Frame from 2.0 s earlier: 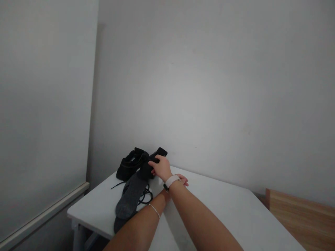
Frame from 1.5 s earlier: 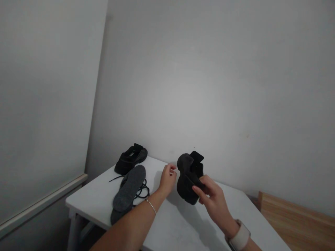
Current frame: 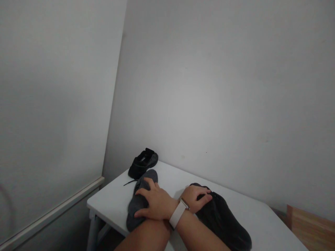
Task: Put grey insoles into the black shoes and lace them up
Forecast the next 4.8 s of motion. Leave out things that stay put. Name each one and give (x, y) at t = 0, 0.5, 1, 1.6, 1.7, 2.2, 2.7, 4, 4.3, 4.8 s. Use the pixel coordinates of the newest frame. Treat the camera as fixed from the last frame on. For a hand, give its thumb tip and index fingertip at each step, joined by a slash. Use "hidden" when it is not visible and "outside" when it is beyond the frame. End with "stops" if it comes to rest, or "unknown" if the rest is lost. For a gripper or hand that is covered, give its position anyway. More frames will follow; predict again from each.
black shoe: (222, 218) (220, 217) (220, 231) (220, 231) (220, 231) (220, 231) (220, 237) (219, 233) stops
grey insole: (143, 192) (147, 190) (183, 177) (193, 182) (196, 184) (213, 196) (207, 198) hidden hidden hidden
left hand: (212, 197)/(213, 199) (212, 195)/(215, 194) (205, 192)/(210, 183) (203, 189)/(205, 175) (202, 188)/(206, 176) (193, 170)/(194, 167) (201, 176)/(202, 175) (203, 202)/(211, 188) stops
right hand: (132, 221)/(135, 193) (143, 205)/(144, 191) (198, 181)/(191, 175) (208, 198)/(206, 194) (211, 198)/(210, 198) (230, 205)/(229, 203) (216, 216)/(210, 198) unknown

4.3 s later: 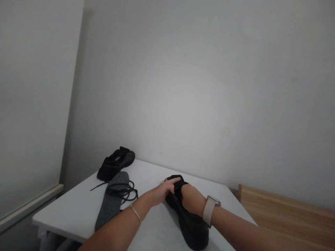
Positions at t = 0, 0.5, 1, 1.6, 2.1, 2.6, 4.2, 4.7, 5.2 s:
black shoe: (187, 217) (187, 216) (187, 216) (187, 215) (188, 216) (188, 216) (176, 217) (176, 216) (176, 214)
left hand: (173, 193)/(181, 179) (173, 192)/(183, 179) (173, 193)/(183, 179) (174, 193)/(184, 180) (174, 193)/(185, 180) (174, 193)/(184, 180) (176, 185)/(183, 174) unknown
right hand: (184, 195)/(181, 196) (185, 199)/(183, 199) (181, 193)/(180, 196) (200, 213)/(194, 214) (196, 215)/(194, 221) (194, 215)/(192, 216) unknown

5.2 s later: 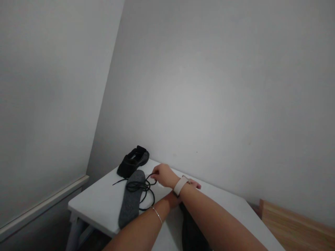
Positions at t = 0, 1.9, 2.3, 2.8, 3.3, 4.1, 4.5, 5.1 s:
black shoelace: (140, 185) (215, 212) (212, 209) (214, 213) stops
left hand: (195, 185)/(197, 186) (160, 157)/(160, 158) (185, 177)/(184, 179) (183, 191)/(183, 192) (183, 190)/(184, 192) (184, 190)/(185, 192) stops
right hand: (153, 177)/(153, 178) (267, 197)/(260, 194) (206, 194)/(204, 195) (208, 198)/(206, 199) stops

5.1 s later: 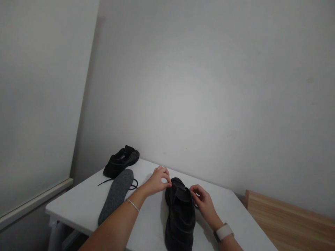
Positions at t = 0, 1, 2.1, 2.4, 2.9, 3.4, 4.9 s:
black shoelace: (196, 206) (196, 207) (185, 192) (177, 182) (188, 185) (193, 183) (205, 182)
left hand: (172, 185)/(171, 186) (170, 187)/(172, 187) (171, 188)/(175, 184) (171, 188)/(174, 184) (176, 181)/(176, 182) (177, 180)/(176, 184) (220, 126)/(218, 133)
right hand: (190, 191)/(189, 193) (190, 191)/(188, 192) (179, 184)/(175, 184) (178, 184)/(174, 185) (190, 160)/(189, 162) (225, 125)/(222, 127) (221, 123)/(223, 123)

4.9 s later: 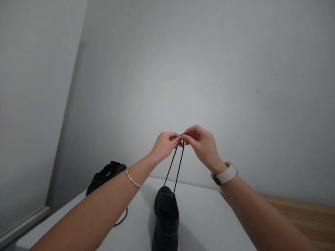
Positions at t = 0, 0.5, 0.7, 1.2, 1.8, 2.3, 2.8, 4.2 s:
black shoelace: (175, 185) (174, 184) (173, 184) (170, 188) (176, 196) (176, 197) (175, 196) (170, 194)
left hand: (185, 137)/(185, 142) (182, 140)/(180, 148) (181, 141)/(180, 148) (147, 140)/(149, 145) (131, 170)/(131, 170) (157, 192)/(157, 196) (159, 192)/(160, 195) (163, 193)/(168, 192)
right hand: (183, 136)/(186, 135) (182, 137)/(181, 134) (181, 141)/(179, 139) (210, 150)/(212, 152) (215, 186)/(217, 187) (183, 201)/(179, 202) (182, 201)/(178, 203) (180, 205)/(172, 194)

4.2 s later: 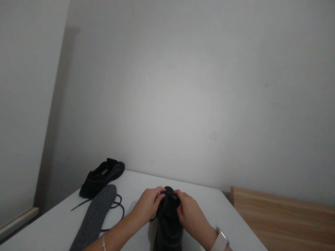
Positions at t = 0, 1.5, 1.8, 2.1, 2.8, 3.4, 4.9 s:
black shoelace: (172, 195) (178, 196) (176, 199) (175, 199) (175, 200) (177, 203) (179, 193)
left hand: (164, 195)/(169, 194) (163, 144)/(163, 147) (165, 184)/(158, 191) (165, 200)/(161, 209) (165, 200)/(161, 210) (166, 203)/(162, 208) (192, 175)/(189, 194)
right hand: (182, 208)/(173, 195) (203, 150)/(203, 151) (189, 178)/(189, 183) (179, 201)/(180, 206) (180, 204)/(183, 212) (186, 212)/(188, 215) (193, 160)/(188, 169)

